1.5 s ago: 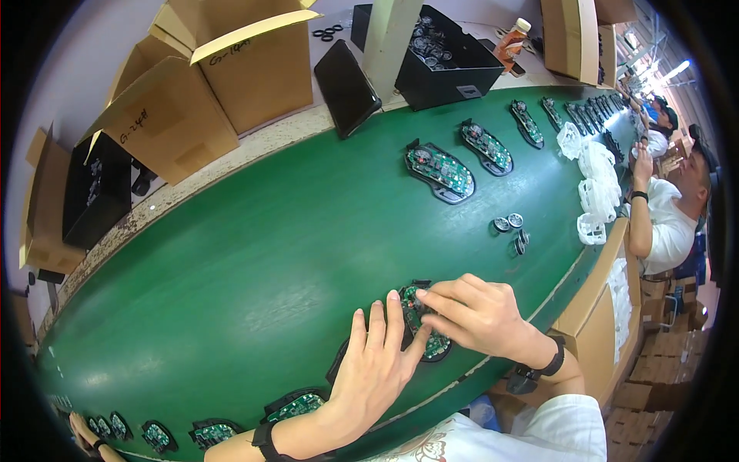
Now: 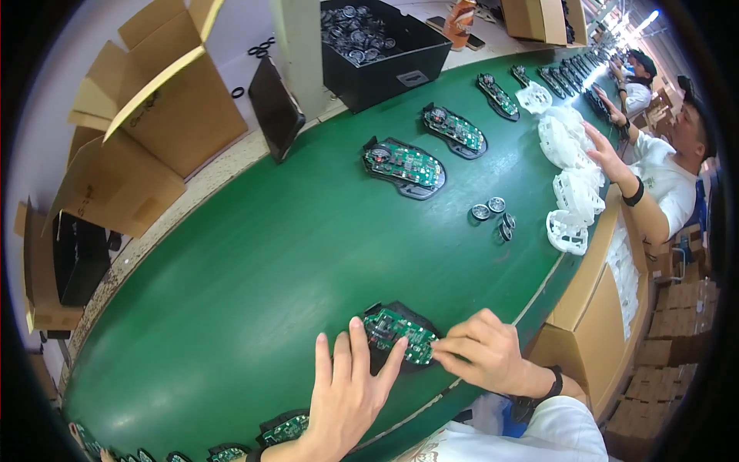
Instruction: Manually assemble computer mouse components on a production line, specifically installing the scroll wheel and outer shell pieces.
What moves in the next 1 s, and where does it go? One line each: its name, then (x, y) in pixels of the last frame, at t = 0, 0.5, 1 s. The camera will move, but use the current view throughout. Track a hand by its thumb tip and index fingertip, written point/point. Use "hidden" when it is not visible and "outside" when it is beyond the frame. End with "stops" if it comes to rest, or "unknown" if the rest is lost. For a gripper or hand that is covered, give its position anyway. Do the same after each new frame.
right hand: (439, 350)/(438, 341) (422, 359)/(425, 348) (426, 352)/(425, 347)

